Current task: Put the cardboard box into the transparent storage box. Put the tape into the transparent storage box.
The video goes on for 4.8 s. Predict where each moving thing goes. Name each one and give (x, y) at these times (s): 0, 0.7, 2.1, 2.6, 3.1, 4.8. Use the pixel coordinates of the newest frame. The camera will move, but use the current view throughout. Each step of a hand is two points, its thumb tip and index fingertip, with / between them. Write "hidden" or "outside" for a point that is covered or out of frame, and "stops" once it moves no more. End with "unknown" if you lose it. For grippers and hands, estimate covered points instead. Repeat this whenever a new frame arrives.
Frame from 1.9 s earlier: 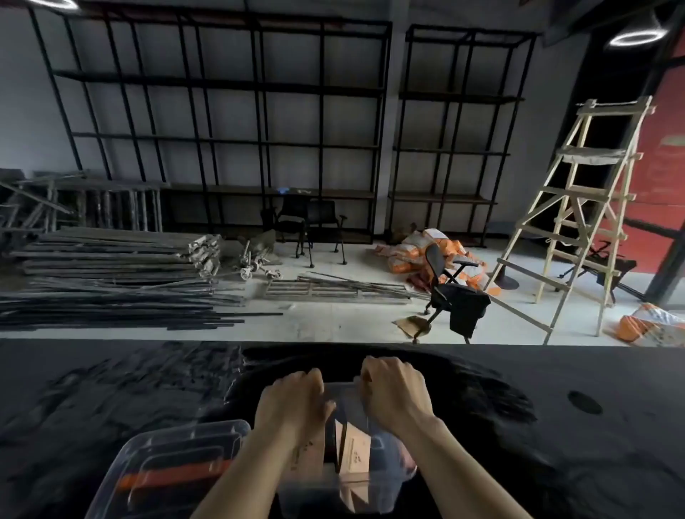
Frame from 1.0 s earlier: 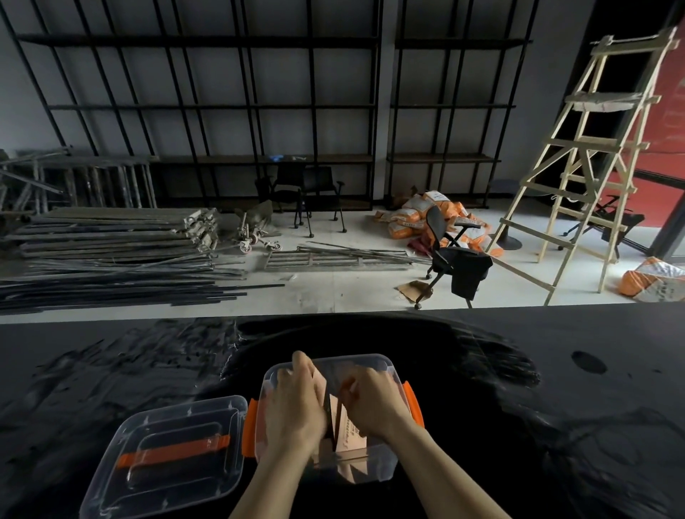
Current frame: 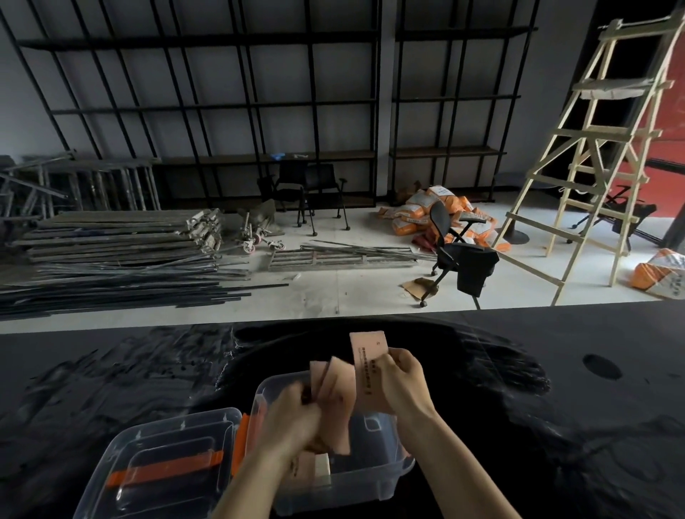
bunch of flat brown cardboard packets: (355, 385) (344, 383) (315, 351) (326, 360) (335, 375) (379, 451)
left hand: (317, 404)/(323, 396) (300, 422)/(297, 402) (310, 344)/(308, 335) (288, 328)/(295, 321) (294, 349)/(305, 336) (360, 446)/(349, 440)
right hand: (381, 357)/(374, 353) (352, 375)/(351, 372) (326, 366)/(329, 361) (345, 325)/(327, 348) (362, 348)/(349, 376) (391, 395)/(388, 398)

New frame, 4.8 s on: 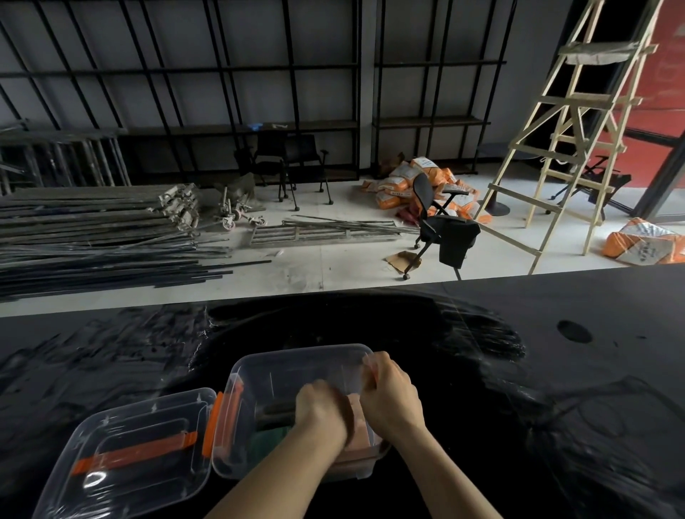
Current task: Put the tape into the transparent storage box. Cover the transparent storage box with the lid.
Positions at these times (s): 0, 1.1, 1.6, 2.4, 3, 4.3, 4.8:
roll of tape: (276, 415) hidden (286, 394) (268, 391) stops
green bottle with white cap: (270, 444) (270, 444) (270, 444) (270, 444) (249, 441) (269, 440) (269, 440)
left hand: (338, 420)/(327, 414) (323, 407)/(336, 392) (300, 404)/(295, 397) (240, 388)/(247, 345) (232, 388)/(240, 340) (75, 433)/(73, 420) (27, 452)/(9, 458)
right hand: (368, 369)/(365, 372) (408, 369)/(403, 358) (393, 410)/(413, 371) (399, 328)/(392, 321) (272, 428)/(290, 434) (105, 416)/(139, 400) (131, 421)/(175, 403)

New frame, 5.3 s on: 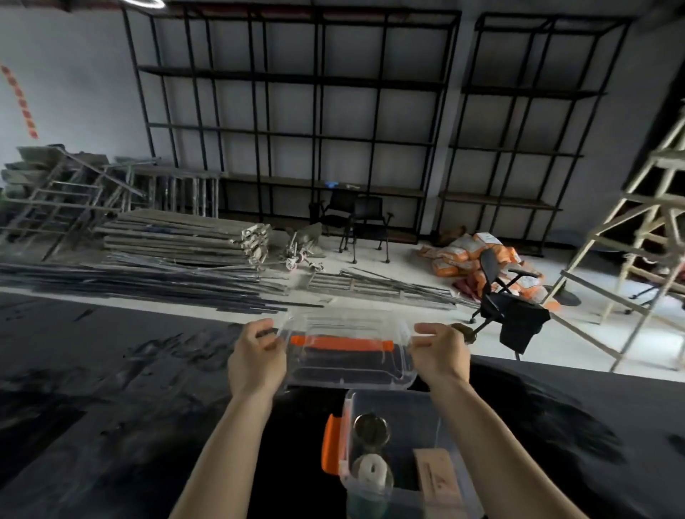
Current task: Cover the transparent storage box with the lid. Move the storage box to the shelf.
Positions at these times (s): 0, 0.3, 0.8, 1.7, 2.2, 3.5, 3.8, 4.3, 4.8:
transparent storage box with orange latches: (405, 455) (405, 455) (405, 455) (405, 455) (419, 443) outside hidden hidden hidden
transparent lid with orange handle: (345, 349) (413, 361) (423, 372) (413, 438) (410, 420) outside hidden hidden hidden
left hand: (278, 335)/(273, 323) (358, 346)/(351, 334) (357, 329)/(349, 320) (356, 409)/(369, 377) (362, 386)/(340, 379) outside unknown
right hand: (415, 348)/(415, 332) (490, 366)/(485, 350) (512, 328)/(500, 352) (457, 417)/(491, 427) (461, 405)/(483, 408) outside unknown

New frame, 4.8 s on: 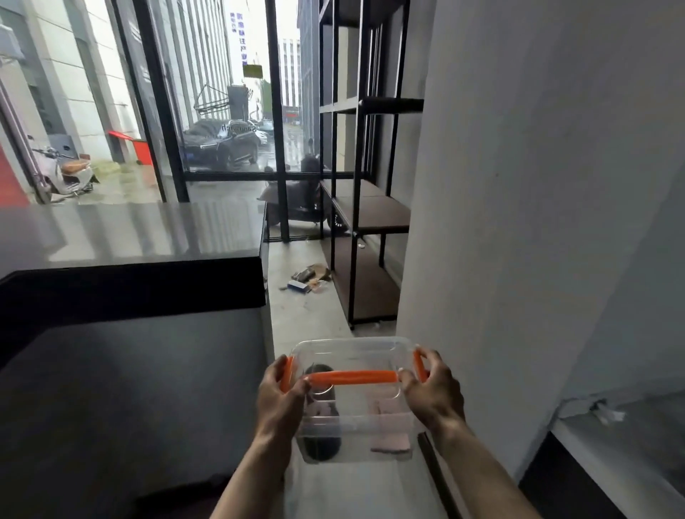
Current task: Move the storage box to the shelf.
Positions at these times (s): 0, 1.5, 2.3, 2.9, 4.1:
transparent storage box with orange latches: (354, 402) (312, 198) (316, 177) (361, 186) (360, 202)
transparent lid with orange handle: (354, 379) (311, 193) (316, 173) (360, 179) (360, 196)
left hand: (315, 374)/(286, 353) (299, 189)/(289, 189) (307, 170)/(302, 167) (356, 173)/(357, 175) (357, 193)/(362, 191)
right hand: (398, 368)/(414, 346) (323, 187)/(327, 185) (327, 173)/(331, 171) (367, 180)/(374, 180) (362, 197)/(371, 197)

